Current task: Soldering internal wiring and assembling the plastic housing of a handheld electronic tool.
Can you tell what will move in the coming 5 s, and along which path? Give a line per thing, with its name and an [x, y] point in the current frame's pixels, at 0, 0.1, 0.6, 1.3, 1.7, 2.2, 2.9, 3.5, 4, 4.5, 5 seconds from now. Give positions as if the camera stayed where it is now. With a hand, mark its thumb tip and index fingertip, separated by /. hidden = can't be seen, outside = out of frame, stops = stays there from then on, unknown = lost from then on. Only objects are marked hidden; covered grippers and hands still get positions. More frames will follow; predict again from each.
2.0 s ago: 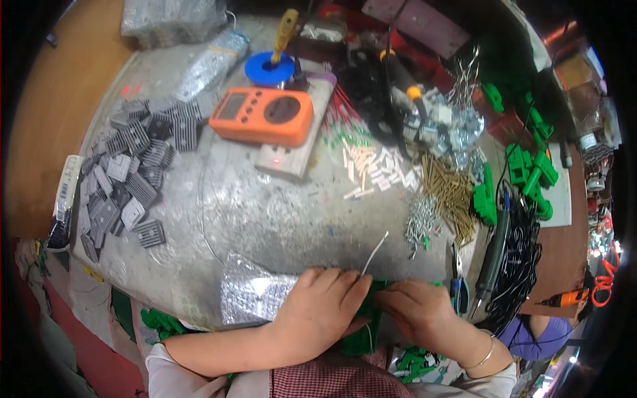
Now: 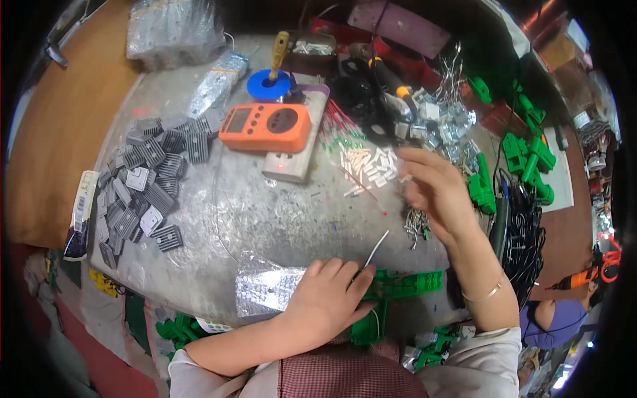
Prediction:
green tool housing with metal plate and wires: [378, 291] [379, 292] [397, 317] [384, 303] [362, 298] [365, 298] [363, 298] [373, 303] [375, 292] [375, 293] [384, 293]
left hand: [366, 310]/[372, 271] [365, 312]/[372, 271] [380, 332]/[397, 290] [371, 313]/[395, 279] [365, 276]/[373, 257] [372, 267]/[381, 242] [364, 280]/[361, 277] [384, 287]/[391, 269] [371, 275]/[374, 269] [369, 263]/[373, 259] [379, 275]/[386, 265]
right hand: [414, 162]/[398, 158] [429, 237]/[423, 228] [415, 326]/[417, 308] [380, 324]/[404, 305] [373, 292]/[391, 277] [376, 280]/[381, 268] [385, 299]/[385, 298] [405, 282]/[406, 275] [410, 261]/[412, 256] [402, 274]/[401, 267] [402, 268]/[408, 264]

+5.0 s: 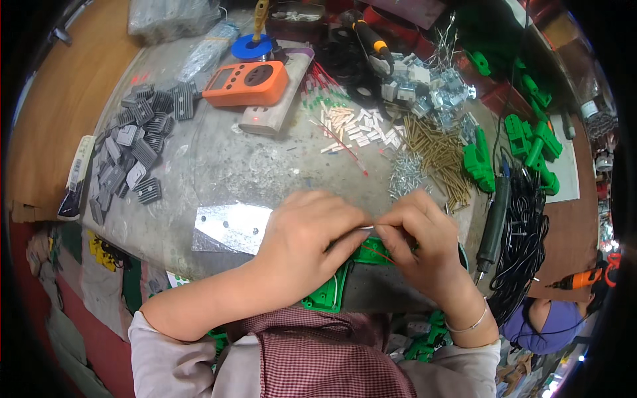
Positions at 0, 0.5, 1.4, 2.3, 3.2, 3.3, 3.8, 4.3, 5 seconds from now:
green tool housing with metal plate and wires: [356, 255] [348, 256] [345, 270] [330, 250] [339, 252] [336, 252] [334, 255] [358, 252] [358, 252]
grey finned heat shield: hidden hidden hidden [288, 295] [300, 296] [296, 295] [301, 285] [302, 289] [303, 295]
left hand: [353, 234]/[360, 223] [347, 235]/[353, 226] [355, 237]/[362, 221] [283, 305]/[279, 273] [267, 297]/[297, 278] [269, 297]/[288, 277] [272, 299]/[293, 295] [344, 247]/[382, 231] [336, 253]/[341, 247]
right hand: [379, 228]/[384, 224] [367, 227]/[372, 231] [383, 229]/[391, 237] [371, 260]/[382, 229] [369, 261]/[381, 235] [369, 263]/[380, 235] [371, 261]/[383, 236] [378, 263]/[383, 260] [336, 278]/[354, 273]

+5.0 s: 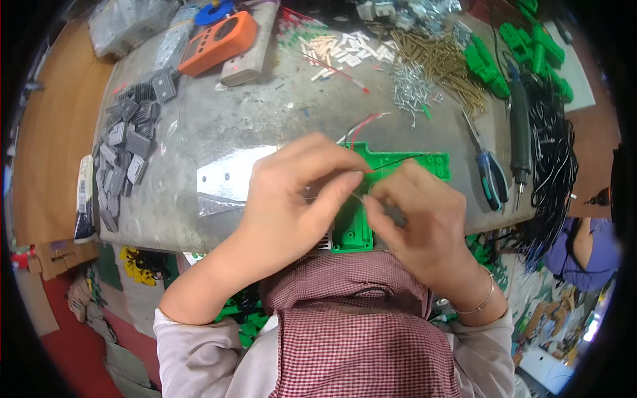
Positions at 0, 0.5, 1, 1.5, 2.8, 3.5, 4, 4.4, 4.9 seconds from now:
green tool housing with metal plate and wires: [358, 194] [358, 194] [358, 194] [358, 194] [340, 178] [334, 156] stops
black power cord: hidden hidden hidden hidden [555, 143] [578, 173] [499, 137] [490, 161] [495, 133]
left hand: [353, 178]/[357, 170] [364, 184]/[370, 175] [379, 197]/[386, 186] [366, 203]/[378, 189] [292, 230]/[279, 156] [394, 302]/[393, 192] [350, 273]/[361, 248] [364, 256]/[369, 246] [368, 241]/[350, 228]
right hand: [363, 213]/[382, 202] [396, 216]/[401, 209] [403, 197]/[407, 187] [397, 200]/[403, 188] [530, 151]/[531, 153] [582, 180]/[570, 153] [508, 103]/[523, 84] [423, 251]/[421, 230] [388, 245]/[392, 233]

